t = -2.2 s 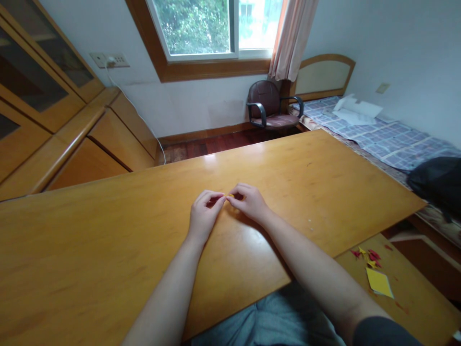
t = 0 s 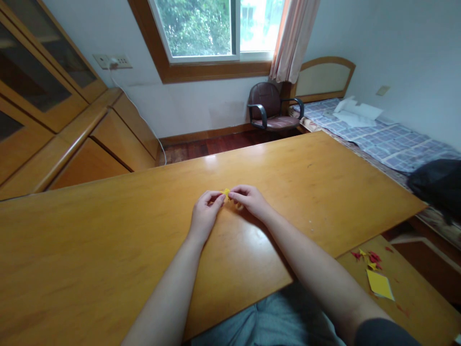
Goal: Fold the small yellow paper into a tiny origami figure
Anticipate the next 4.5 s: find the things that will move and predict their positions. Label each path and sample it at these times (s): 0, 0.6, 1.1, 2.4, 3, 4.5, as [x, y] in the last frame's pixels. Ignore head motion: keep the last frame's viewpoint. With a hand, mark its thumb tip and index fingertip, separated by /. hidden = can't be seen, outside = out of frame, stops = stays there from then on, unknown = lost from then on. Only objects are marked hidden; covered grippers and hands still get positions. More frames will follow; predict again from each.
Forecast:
left hand: [225, 197]/[224, 197] [225, 198]/[224, 202] [226, 200]/[223, 206] [225, 198]/[223, 199] [221, 194]/[217, 196] [220, 195]/[216, 190]
right hand: [228, 195]/[229, 197] [227, 198]/[229, 199] [227, 200]/[232, 202] [229, 195]/[231, 197] [227, 198]/[227, 201] [225, 203]/[228, 207]

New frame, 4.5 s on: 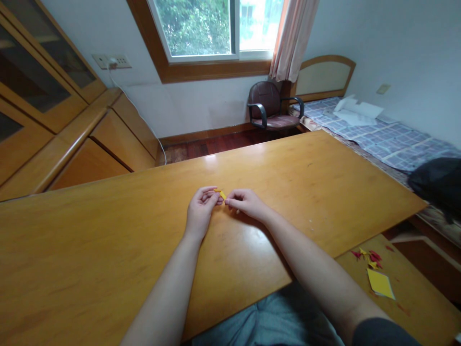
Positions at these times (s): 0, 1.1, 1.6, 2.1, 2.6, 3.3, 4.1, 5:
right hand: [225, 202]/[227, 206] [228, 200]/[226, 197] [229, 199]/[226, 198] [229, 200]/[224, 200] [230, 196]/[229, 198] [228, 199]/[225, 200] [228, 195]/[229, 196] [229, 193]/[230, 196]

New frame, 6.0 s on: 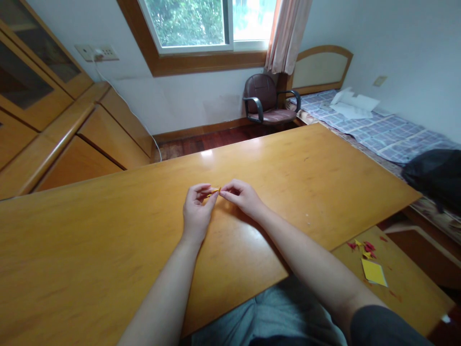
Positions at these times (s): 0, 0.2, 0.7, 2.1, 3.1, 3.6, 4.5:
small folded yellow paper: [216, 190] [217, 191] [217, 191] [218, 192] [220, 194] [222, 198] [222, 193]
left hand: [218, 193]/[209, 187] [219, 194]/[209, 187] [221, 195]/[211, 187] [219, 193]/[207, 190] [220, 197]/[220, 198] stops

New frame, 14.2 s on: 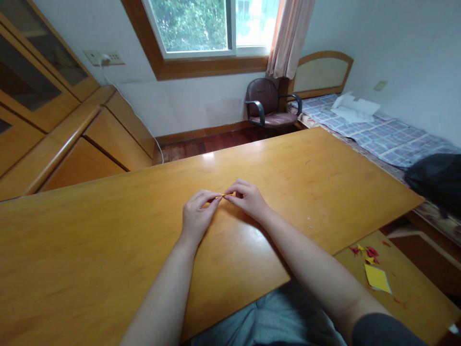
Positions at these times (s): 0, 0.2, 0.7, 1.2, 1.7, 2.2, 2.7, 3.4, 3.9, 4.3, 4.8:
left hand: [221, 199]/[223, 197] [221, 200]/[223, 198] [222, 200]/[222, 201] [223, 204]/[218, 208] [222, 204]/[216, 207] [218, 198]/[219, 197] [217, 195]/[220, 195] [223, 201]/[222, 194] [224, 204]/[223, 200] [225, 205]/[223, 204] [219, 201]/[219, 201]

